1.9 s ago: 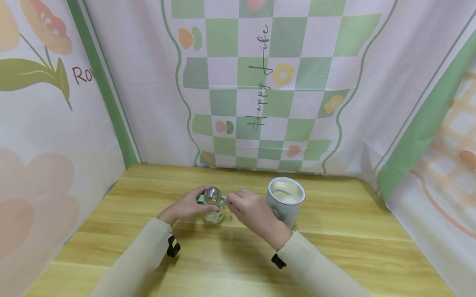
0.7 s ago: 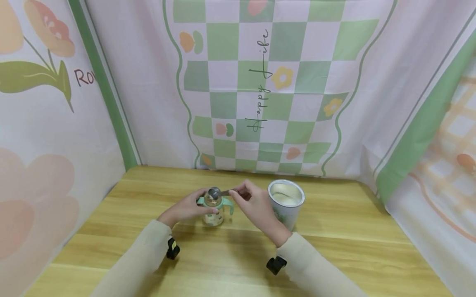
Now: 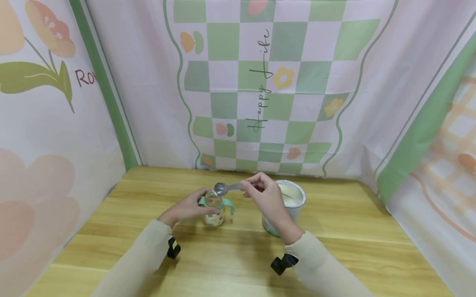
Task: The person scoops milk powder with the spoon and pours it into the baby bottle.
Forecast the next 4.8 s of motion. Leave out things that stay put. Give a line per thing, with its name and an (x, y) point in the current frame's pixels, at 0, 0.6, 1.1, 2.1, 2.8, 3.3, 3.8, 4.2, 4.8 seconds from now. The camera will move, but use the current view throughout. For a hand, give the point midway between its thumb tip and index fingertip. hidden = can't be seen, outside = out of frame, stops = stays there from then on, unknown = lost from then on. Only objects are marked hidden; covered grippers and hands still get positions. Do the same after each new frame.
metal measuring spoon: (229, 187) (243, 185) (257, 181) (291, 179) (297, 188) (293, 193) (291, 196) (292, 198) (291, 200)
left hand: (228, 201) (229, 197) (240, 187) (269, 185) (284, 193) (295, 195) stops
right hand: (253, 183) (268, 178) (283, 174) (318, 174) (320, 181) (311, 188) (306, 192) (306, 195) (302, 199)

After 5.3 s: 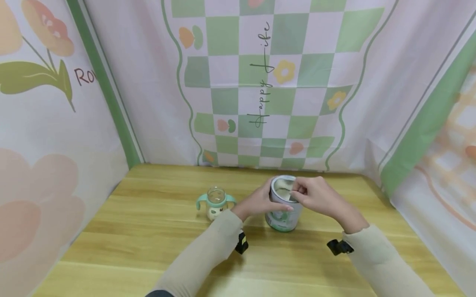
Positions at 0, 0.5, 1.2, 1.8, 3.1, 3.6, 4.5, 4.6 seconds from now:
metal measuring spoon: (290, 195) (294, 192) (293, 187) (294, 186) (294, 185) (292, 182) (274, 176) (271, 176)
left hand: (301, 193) (299, 192) (300, 193) (299, 192) (295, 190) (286, 187) (266, 178) (262, 178)
right hand: (302, 194) (309, 186) (315, 182) (320, 179) (320, 177) (318, 175) (301, 171) (297, 170)

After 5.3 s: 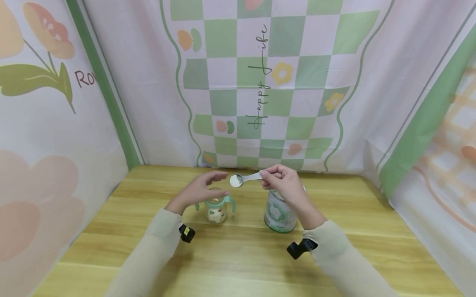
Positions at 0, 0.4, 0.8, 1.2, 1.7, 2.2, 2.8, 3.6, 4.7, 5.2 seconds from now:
metal measuring spoon: (246, 178) (235, 182) (230, 184) (227, 186) (223, 190) (221, 193) (220, 196) (220, 196) (225, 188) (229, 186)
left hand: (238, 183) (230, 190) (229, 195) stops
right hand: (271, 173) (261, 176) (254, 178) (249, 181) (242, 187) (239, 192) (239, 203) (240, 204) (245, 188) (250, 182)

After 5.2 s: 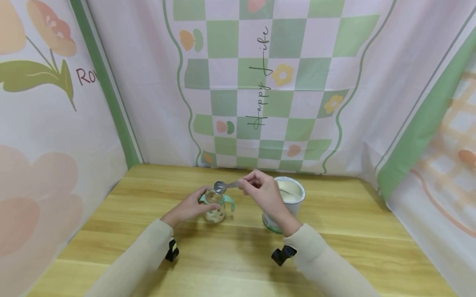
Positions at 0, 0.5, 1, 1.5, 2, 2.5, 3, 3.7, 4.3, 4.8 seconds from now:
metal measuring spoon: (228, 186) (235, 182) (249, 181) (263, 178) (281, 175) (295, 177) (294, 186) (290, 190) (285, 193) (282, 191)
left hand: (228, 196) (228, 197) (228, 197) (230, 197) (240, 185) (257, 182) (271, 185) (282, 191) (292, 192) (291, 191)
right hand: (250, 182) (257, 178) (272, 175) (287, 172) (306, 169) (318, 172) (314, 181) (304, 185) (298, 186) (293, 187)

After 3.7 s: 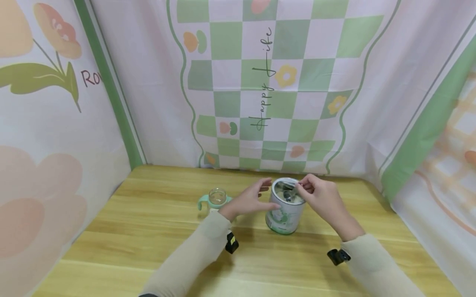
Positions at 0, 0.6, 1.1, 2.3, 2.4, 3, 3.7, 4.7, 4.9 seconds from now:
metal measuring spoon: (294, 191) (288, 194) (285, 193) (284, 195) (286, 193) (291, 191) (294, 189) stops
left hand: (286, 192) (295, 193) stops
right hand: (308, 186) (301, 187) (296, 188) (296, 191) (299, 188) (309, 184) (317, 182) stops

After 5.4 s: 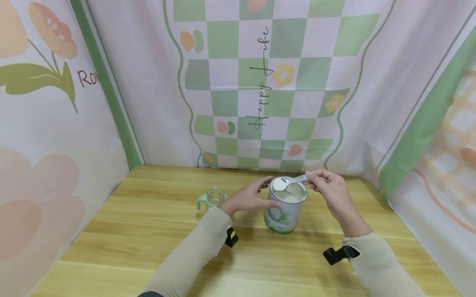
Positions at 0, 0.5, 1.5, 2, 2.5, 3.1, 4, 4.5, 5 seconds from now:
metal measuring spoon: (290, 181) (284, 179) (255, 181) (243, 182) (234, 181) (228, 182) (224, 190) (223, 192) (221, 194)
left hand: (287, 189) (277, 185) (240, 184) (230, 188) (229, 195) stops
right hand: (315, 175) (310, 173) (280, 173) (267, 173) (258, 173) (252, 176) (245, 186) (243, 192) (242, 199)

